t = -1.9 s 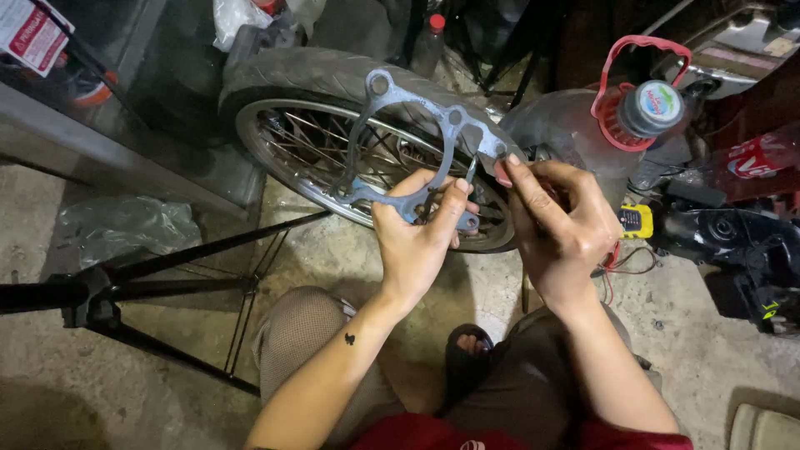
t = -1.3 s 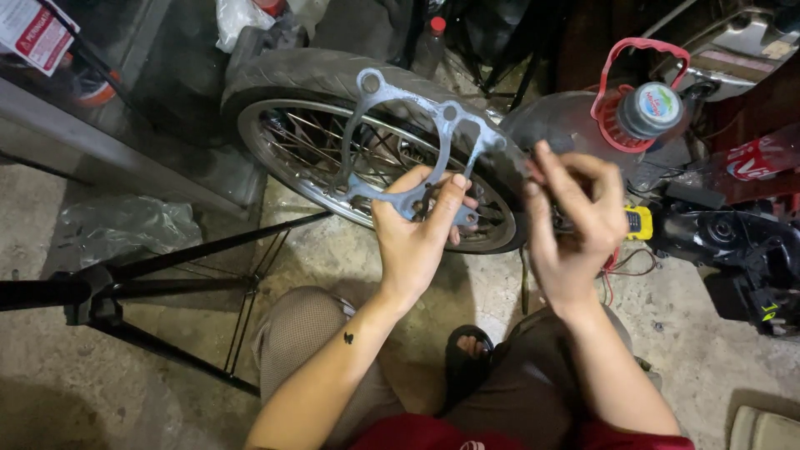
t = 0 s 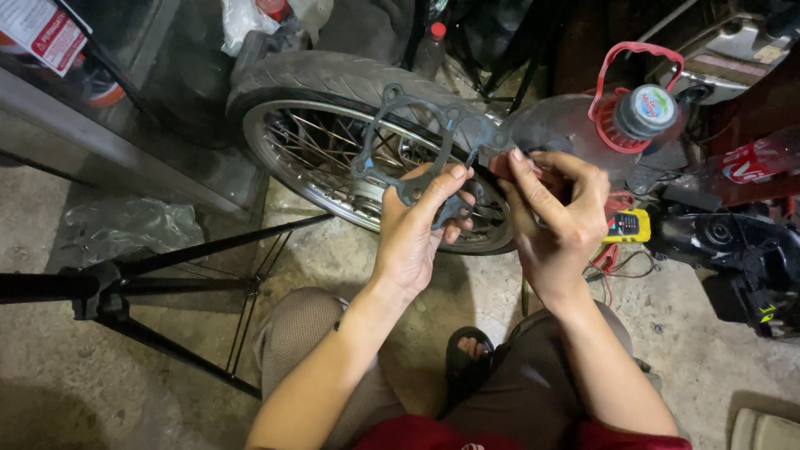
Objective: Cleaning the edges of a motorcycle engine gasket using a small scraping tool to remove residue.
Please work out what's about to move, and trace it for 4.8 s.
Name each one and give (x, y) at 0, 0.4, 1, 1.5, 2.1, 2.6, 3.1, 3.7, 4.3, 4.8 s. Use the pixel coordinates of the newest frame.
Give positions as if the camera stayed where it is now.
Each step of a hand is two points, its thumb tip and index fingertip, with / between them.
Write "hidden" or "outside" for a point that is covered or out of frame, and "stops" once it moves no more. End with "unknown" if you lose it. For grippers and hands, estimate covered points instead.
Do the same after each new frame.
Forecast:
blue-gray engine gasket: (422, 150) (427, 150) (417, 147) (456, 153) (454, 149) (468, 135) (460, 118) (452, 125) (442, 119) (448, 126)
red-handled scraping knife: (518, 175) (561, 165) (517, 177) (558, 194) (589, 189) (568, 200) (542, 208) (528, 212) (510, 205) (500, 210)
left hand: (461, 172)/(466, 174) (461, 175)/(466, 177) (466, 175)/(467, 176) (500, 203)/(495, 199) (491, 198)/(489, 196) (452, 175)/(482, 184) (483, 181)/(486, 176) (462, 165)/(470, 173) (453, 161)/(460, 176) (450, 160)/(455, 177)
right hand: (510, 177)/(513, 157) (552, 164)/(570, 142) (508, 181)/(516, 152) (525, 185)/(527, 178) (566, 153)/(553, 161) (533, 171)/(531, 169) (504, 180)/(503, 171) (547, 172)/(513, 203) (518, 180)/(500, 215) (505, 184)/(492, 222)

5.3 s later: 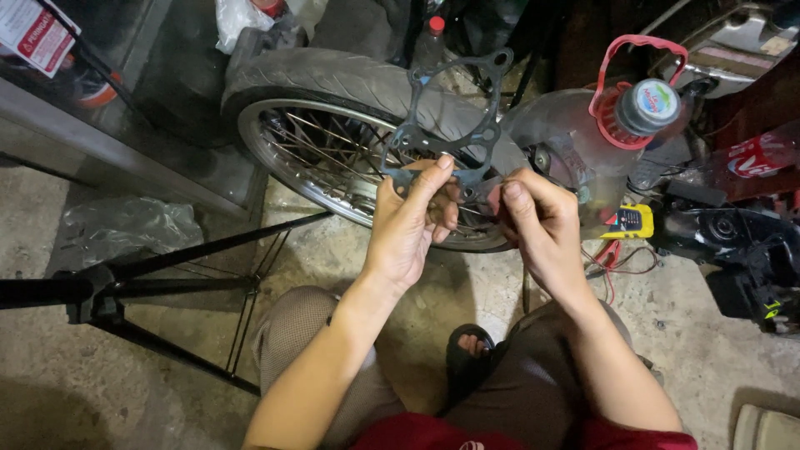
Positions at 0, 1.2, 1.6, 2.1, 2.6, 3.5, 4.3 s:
blue-gray engine gasket: (450, 125) (447, 150) (438, 138) (496, 158) (505, 155) (493, 162) (493, 156)
red-handled scraping knife: (500, 206) (522, 229) (532, 223) (501, 232) (501, 227) (485, 246) (484, 240)
left hand: (447, 160)/(451, 176) (490, 199)/(490, 183) (458, 184)/(465, 189) (486, 217)/(484, 208) (491, 217)/(495, 211) (475, 222)/(484, 220) (471, 216)/(478, 215)
right hand: (509, 178)/(490, 215) (507, 203)/(499, 216) (558, 170)/(521, 224) (509, 228)/(492, 229) (505, 216)/(515, 250) (496, 219)/(481, 264) (499, 214)/(483, 256)

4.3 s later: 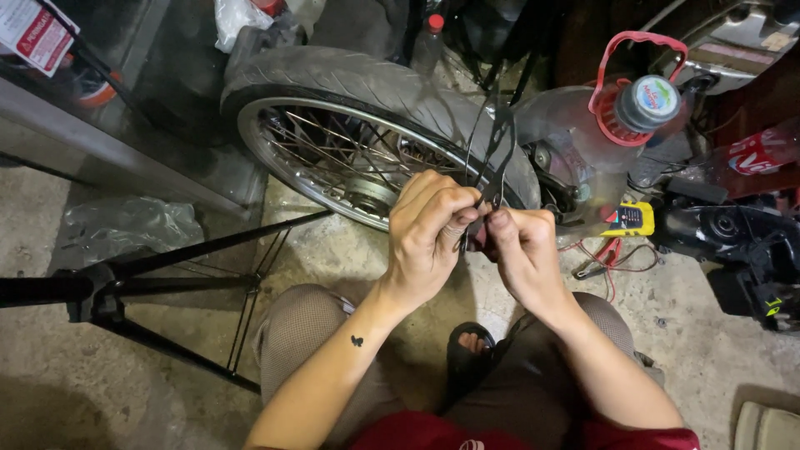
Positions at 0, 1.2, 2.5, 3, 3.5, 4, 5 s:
blue-gray engine gasket: (491, 153) (465, 166) (434, 101) (435, 100) (423, 99) (426, 108) (431, 112)
red-handled scraping knife: (484, 238) (539, 238) (553, 197) (478, 192) (476, 200) (481, 198) (507, 184)
left hand: (470, 213)/(477, 212) (489, 205)/(487, 195) (418, 149)/(442, 184) (413, 153)/(434, 186) (402, 154)/(430, 186) (409, 158)/(435, 194) (407, 159)/(435, 193)
right hand: (498, 211)/(482, 254) (491, 206)/(493, 199) (489, 176)/(536, 201) (488, 196)/(459, 183) (467, 205)/(470, 185) (472, 205)/(479, 182) (517, 182)/(490, 180)

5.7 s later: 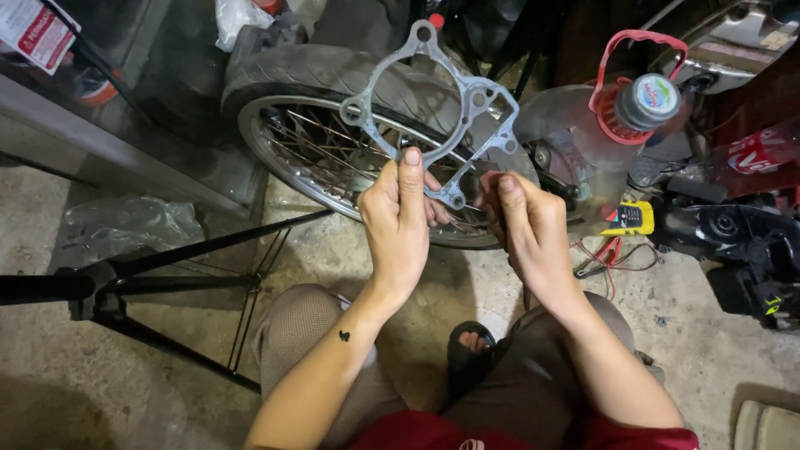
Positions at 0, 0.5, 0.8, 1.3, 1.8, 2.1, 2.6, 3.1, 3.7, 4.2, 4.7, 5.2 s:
blue-gray engine gasket: (435, 110) (442, 110) (443, 110) (442, 109) (420, 117) (426, 109) stops
red-handled scraping knife: (495, 194) (499, 188) (500, 187) (492, 191) (519, 162) (518, 161) (513, 162) (510, 161) (511, 161) (508, 164) stops
left hand: (413, 157)/(439, 193) (429, 163)/(444, 197) (431, 163)/(444, 197) (426, 161)/(443, 196) (430, 148)/(450, 171) (443, 158)/(446, 165) (454, 165)/(452, 159) stops
right hand: (509, 171)/(478, 210) (509, 168)/(484, 208) (512, 163)/(490, 204) (503, 172)/(487, 215) (519, 165)/(512, 155) (504, 158)/(504, 126) (498, 159)/(492, 131) (498, 156)/(494, 131) (499, 155)/(495, 130) (493, 159)/(486, 133) (496, 157)/(491, 132) (492, 162)/(485, 137)

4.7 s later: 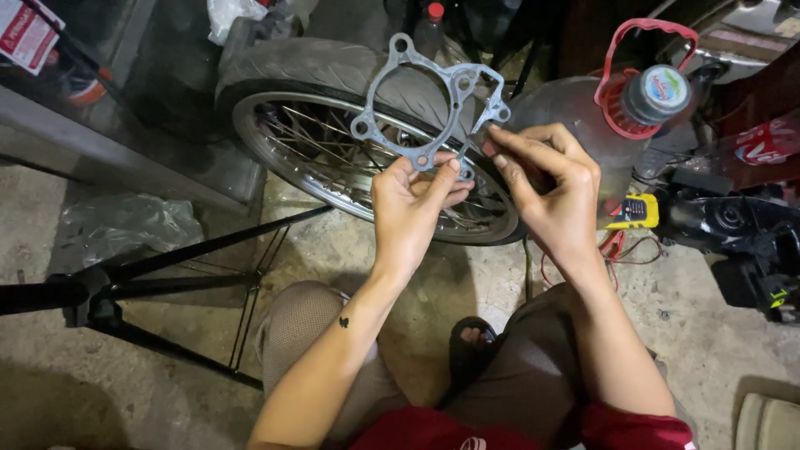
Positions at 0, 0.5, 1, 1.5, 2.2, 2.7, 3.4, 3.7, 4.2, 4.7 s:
red-handled scraping knife: (511, 160) (508, 166) (514, 161) (510, 166) (512, 161) (505, 179) (509, 180) (508, 180) (512, 173) (507, 181)
right hand: (498, 155)/(492, 129) (494, 160)/(486, 135) (503, 153)/(496, 126) (494, 163)/(488, 138) (500, 155)/(493, 129) (488, 176)/(478, 154) (494, 176)/(482, 155) (493, 176)/(480, 155) (498, 166)/(487, 145) (494, 177)/(478, 157)

